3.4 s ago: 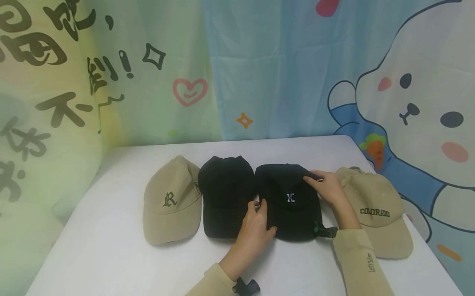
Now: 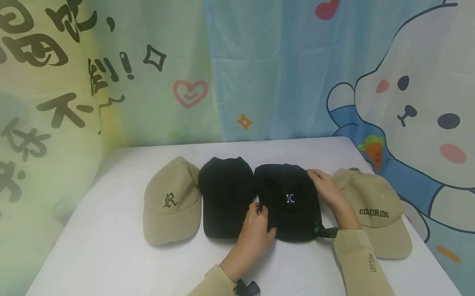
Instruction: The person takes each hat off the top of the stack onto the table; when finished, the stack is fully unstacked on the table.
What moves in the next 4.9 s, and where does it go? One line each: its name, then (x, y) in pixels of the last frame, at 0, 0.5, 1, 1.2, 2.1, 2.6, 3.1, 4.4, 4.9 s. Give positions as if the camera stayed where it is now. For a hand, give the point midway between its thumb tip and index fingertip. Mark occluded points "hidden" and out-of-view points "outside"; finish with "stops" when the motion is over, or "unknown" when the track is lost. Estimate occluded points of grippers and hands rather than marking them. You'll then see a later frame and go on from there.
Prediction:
beige COLORADO cap: (373, 211) (373, 211) (373, 211) (373, 211) (373, 211) (373, 211) (369, 210) (362, 207) (354, 202)
left hand: (274, 215) (273, 216) (274, 215) (274, 215) (274, 215) (297, 211) (363, 230) (358, 236) (350, 230)
right hand: (312, 170) (311, 171) (311, 172) (310, 172) (309, 171) (339, 173) (396, 185) (388, 197) (379, 192)

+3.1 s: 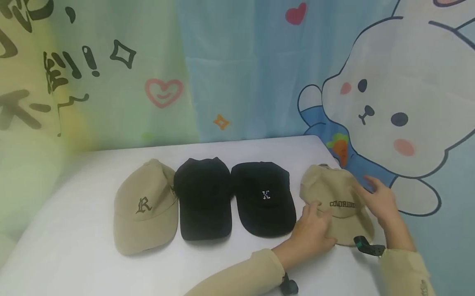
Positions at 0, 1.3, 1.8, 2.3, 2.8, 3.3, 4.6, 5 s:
beige COLORADO cap: (338, 201) (332, 199) (325, 195) (322, 192) (320, 190) stops
left hand: (333, 220) (329, 226) (322, 221) (319, 218) (317, 215) (314, 213) (318, 220) (316, 219)
right hand: (359, 178) (353, 189) (346, 185) (342, 181) (339, 179) stops

